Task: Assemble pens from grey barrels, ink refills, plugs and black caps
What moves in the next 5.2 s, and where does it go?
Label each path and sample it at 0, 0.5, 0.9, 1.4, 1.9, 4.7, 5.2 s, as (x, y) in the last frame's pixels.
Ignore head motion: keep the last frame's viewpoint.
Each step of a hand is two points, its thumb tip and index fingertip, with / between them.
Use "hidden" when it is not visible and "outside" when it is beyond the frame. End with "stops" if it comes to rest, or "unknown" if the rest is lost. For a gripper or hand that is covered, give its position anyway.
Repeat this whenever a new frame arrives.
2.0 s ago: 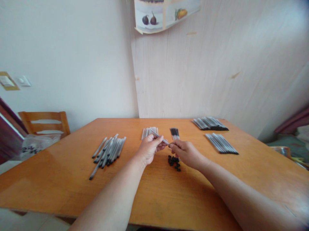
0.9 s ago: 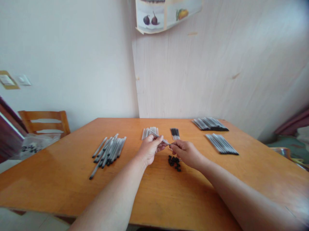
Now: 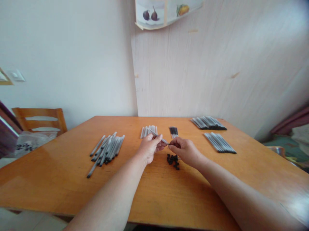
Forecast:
translucent grey pen barrel: (158, 137) (156, 137) (152, 136) (153, 136) (156, 138) hidden hidden
small black pen tip: (168, 144) (169, 145) (170, 152) hidden hidden hidden hidden
left hand: (163, 135)/(161, 138) (159, 134)/(159, 136) (156, 132)/(156, 135) (156, 133)/(157, 136) (160, 135)/(159, 137) unknown
right hand: (170, 147)/(171, 149) (171, 148)/(171, 149) (172, 152)/(171, 152) (175, 153)/(171, 155) (172, 146)/(171, 148) (178, 137)/(180, 138) (189, 137)/(192, 142)

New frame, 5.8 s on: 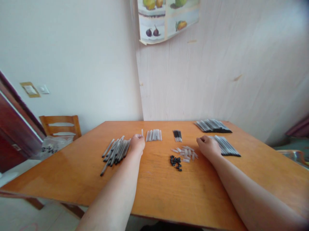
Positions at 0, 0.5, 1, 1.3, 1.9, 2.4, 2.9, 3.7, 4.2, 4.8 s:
grey pen barrel: hidden hidden hidden hidden hidden hidden hidden (122, 138) (132, 143) (132, 141)
left hand: (143, 138)/(142, 136) (146, 136)/(146, 137) (149, 135)/(147, 137) (148, 135)/(148, 137) (138, 134)/(140, 135) (127, 148)/(128, 150) (130, 149)/(128, 149) (121, 142)/(119, 145) (126, 146)/(125, 144) (127, 145)/(125, 143)

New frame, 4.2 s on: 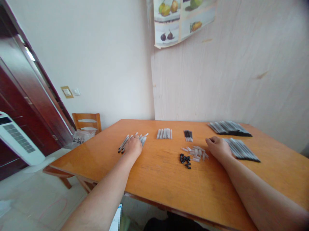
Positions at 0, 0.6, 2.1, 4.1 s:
grey pen barrel: (144, 139) (144, 137) (191, 140) (159, 130)
clear pen cap: hidden hidden (199, 137) (191, 146)
left hand: (139, 141)/(138, 139) (140, 140)/(138, 139) (189, 142)/(188, 147) (159, 130)/(161, 134)
right hand: (207, 139)/(207, 143) (207, 139)/(208, 143) (201, 132)/(202, 137) (193, 144)/(192, 147)

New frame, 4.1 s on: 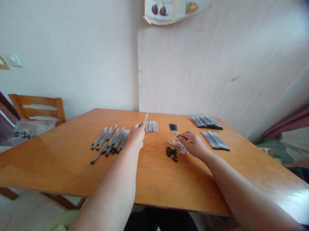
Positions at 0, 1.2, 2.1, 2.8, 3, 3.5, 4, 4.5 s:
grey pen barrel: (144, 123) hidden (142, 122) (137, 122) stops
pile of black pen tips: (172, 154) (172, 154) (165, 150) (142, 145) (142, 145) (143, 146) (144, 147) (145, 149)
right hand: (180, 137)/(178, 141) (170, 143)/(171, 148) (159, 151)/(164, 150) (138, 146)/(142, 145) (138, 146)/(142, 145) (138, 146)/(143, 145) (141, 143)/(144, 142) (178, 127)/(177, 131)

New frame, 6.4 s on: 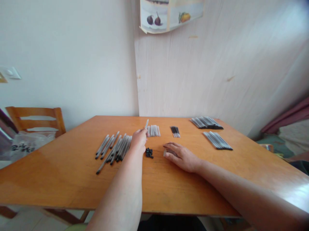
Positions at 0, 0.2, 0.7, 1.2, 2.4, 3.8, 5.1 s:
grey pen barrel: (146, 127) (148, 126) (155, 125) (158, 126) (158, 129) (154, 130) (142, 130)
pile of clear pen caps: (167, 153) (174, 156) stops
small black pen tip: hidden hidden (162, 135) (167, 135) (168, 137) (166, 138) (155, 155)
left hand: (147, 129)/(148, 131) (149, 129)/(150, 129) (158, 127)/(158, 127) (163, 129)/(161, 129) (165, 129)/(162, 129) (163, 129)/(160, 132) (149, 127)/(149, 129)
right hand: (167, 155)/(163, 147) (175, 139)/(172, 136) (167, 133)/(164, 139) (167, 137)/(166, 142) (168, 137)/(168, 139) (168, 139)/(168, 141) (157, 154)/(158, 155)

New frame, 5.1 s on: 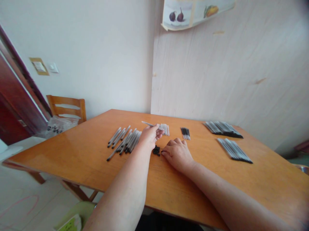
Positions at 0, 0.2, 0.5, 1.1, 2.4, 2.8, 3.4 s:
black ink refill: (152, 126) (152, 126) (153, 127) (159, 128) (193, 138) (194, 134) (190, 133)
right hand: (164, 152)/(164, 153) (163, 152)/(163, 153) (169, 144)/(169, 145) (177, 137)/(175, 140) (193, 138)/(193, 141) (195, 139)/(194, 140) (194, 140)/(188, 137)

